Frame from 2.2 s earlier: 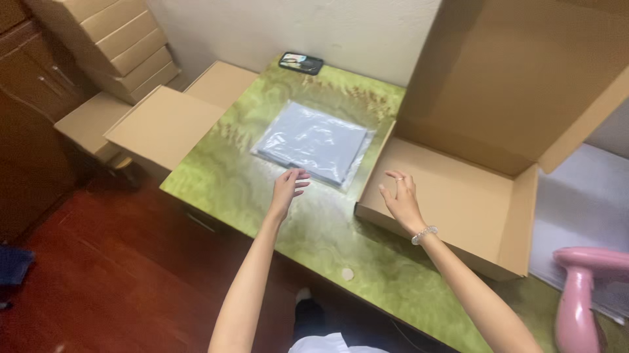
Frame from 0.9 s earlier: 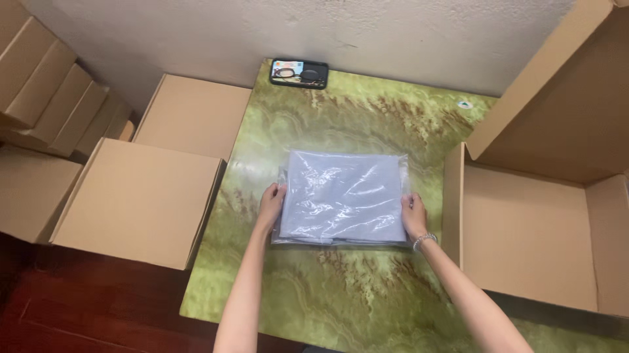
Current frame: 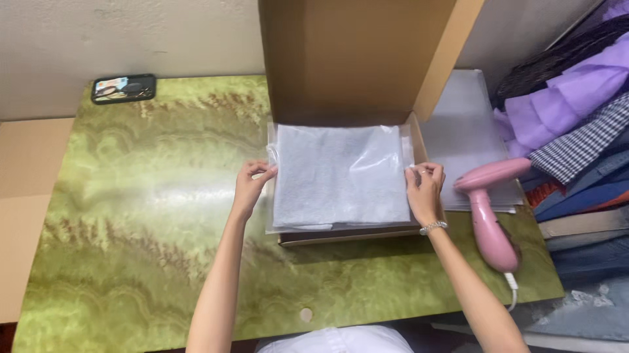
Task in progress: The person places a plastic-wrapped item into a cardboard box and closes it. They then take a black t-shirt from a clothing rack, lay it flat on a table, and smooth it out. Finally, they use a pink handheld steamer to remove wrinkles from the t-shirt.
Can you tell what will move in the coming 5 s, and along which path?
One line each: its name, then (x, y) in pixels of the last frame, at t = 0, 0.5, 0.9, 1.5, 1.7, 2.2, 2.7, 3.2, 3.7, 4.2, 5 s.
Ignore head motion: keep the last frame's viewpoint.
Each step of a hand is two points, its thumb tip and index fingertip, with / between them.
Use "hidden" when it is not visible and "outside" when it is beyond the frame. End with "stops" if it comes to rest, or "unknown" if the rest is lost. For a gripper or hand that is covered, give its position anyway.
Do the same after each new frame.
plastic-wrapped gray garment: (340, 177) (352, 163) (354, 175) (354, 175) (354, 175) hidden hidden hidden hidden hidden hidden
cardboard mailer box: (349, 157) (349, 157) (349, 157) (355, 149) (358, 171) (358, 189) (280, 176) (222, 163) (214, 163) (215, 166) (217, 187)
left hand: (275, 169)/(271, 171) (294, 164)/(288, 163) (287, 128)/(278, 140) (282, 135)/(283, 120) (273, 161)/(275, 154) (301, 202)/(286, 184) (202, 200)/(191, 195) (133, 188)/(136, 195) (106, 181)/(118, 209) (115, 188)/(119, 210) (118, 234)/(124, 252)
right hand: (407, 170)/(409, 173) (404, 158)/(408, 162) (429, 124)/(442, 125) (430, 119)/(429, 114) (441, 152)/(435, 145) (443, 196)/(440, 175) (355, 173)/(355, 153) (283, 170)/(293, 165) (257, 169)/(273, 181) (273, 177)/(293, 193) (278, 209)/(299, 218)

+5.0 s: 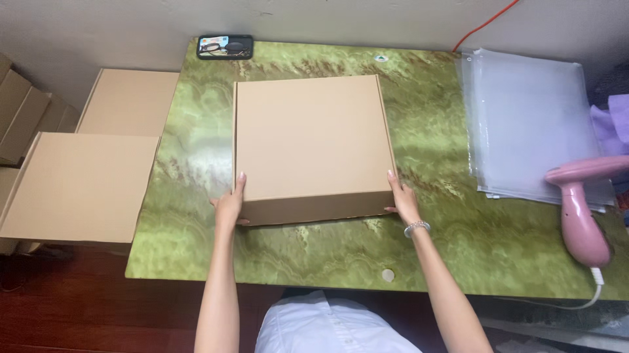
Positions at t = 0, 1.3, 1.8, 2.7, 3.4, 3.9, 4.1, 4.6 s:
cardboard mailer box: (313, 147) (26, 254) outside (21, 179) (31, 184) (22, 186) (33, 180) outside
left hand: (247, 172)/(237, 192) outside outside outside outside outside outside outside
right hand: (385, 170)/(393, 184) (130, 250)/(167, 235) (22, 223)/(87, 211) (78, 206)/(116, 202) (91, 212)/(122, 211) (70, 218)/(108, 220) (84, 217)/(114, 207) outside

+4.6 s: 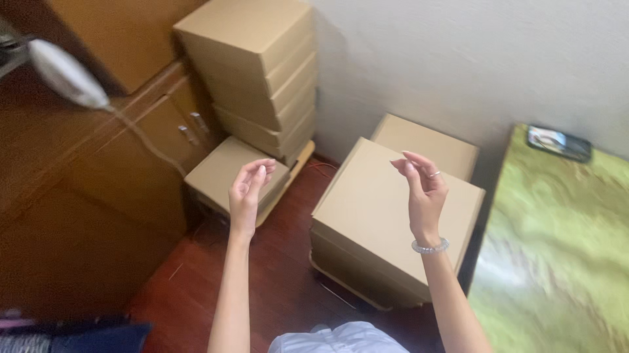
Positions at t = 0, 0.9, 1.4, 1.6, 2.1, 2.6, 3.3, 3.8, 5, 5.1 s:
left hand: (264, 167)/(269, 160) outside outside outside outside outside outside outside outside outside
right hand: (408, 164)/(404, 152) outside outside outside outside outside outside outside outside outside

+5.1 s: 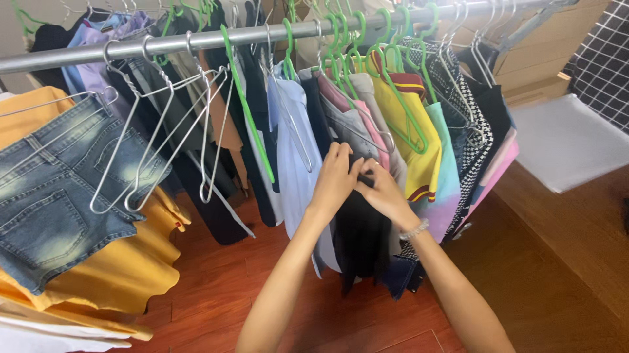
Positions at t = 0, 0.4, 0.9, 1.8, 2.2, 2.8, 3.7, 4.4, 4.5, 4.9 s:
black Supreme t-shirt: (359, 216) (353, 211) (344, 224) (345, 252) (344, 259) (325, 265) outside outside outside outside
left hand: (360, 160)/(350, 157) (355, 152)/(341, 137) (347, 156)/(340, 149) (350, 174)/(348, 181) (365, 176)/(350, 184) (371, 214)/(369, 215) outside outside outside outside
right hand: (356, 184)/(360, 176) (352, 168)/(354, 160) (339, 171)/(340, 165) (342, 192)/(339, 185) (362, 186)/(360, 181) (374, 216)/(362, 195) outside outside outside outside

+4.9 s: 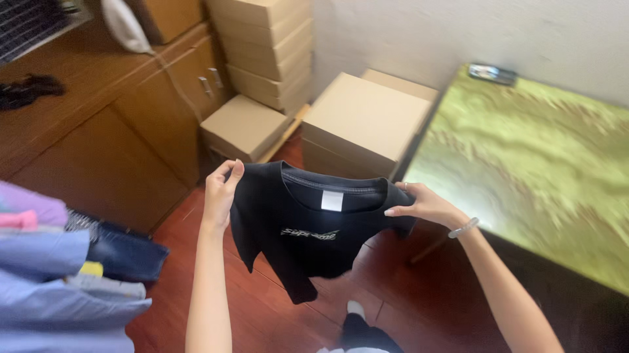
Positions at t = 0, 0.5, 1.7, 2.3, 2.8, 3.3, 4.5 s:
black Supreme t-shirt: (307, 226) (428, 260) outside (605, 218) (615, 183) (614, 170) (610, 187)
left hand: (242, 161)/(245, 170) (380, 185)/(376, 187) (588, 170)/(563, 172) (564, 126)/(548, 128) (583, 129)/(571, 120) (582, 118)/(567, 108) outside
right hand: (386, 210)/(386, 195) (552, 271)/(563, 270) outside outside outside outside outside

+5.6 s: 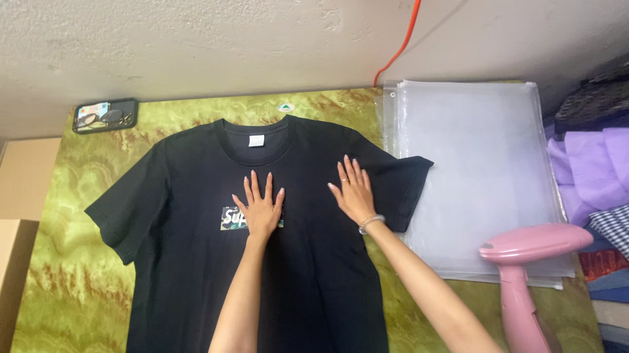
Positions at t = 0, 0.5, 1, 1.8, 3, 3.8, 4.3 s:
left hand: (283, 191)/(271, 175) (284, 190)/(272, 175) (285, 189)/(271, 173) (286, 189)/(271, 174) (339, 143)/(339, 128) (365, 231)/(360, 221) (362, 237)/(362, 224)
right hand: (330, 185)/(339, 165) (351, 183)/(354, 164) (350, 157)/(359, 137) (373, 165)/(388, 150) (337, 157)/(343, 136) (375, 186)/(383, 166) (376, 185)/(385, 166)

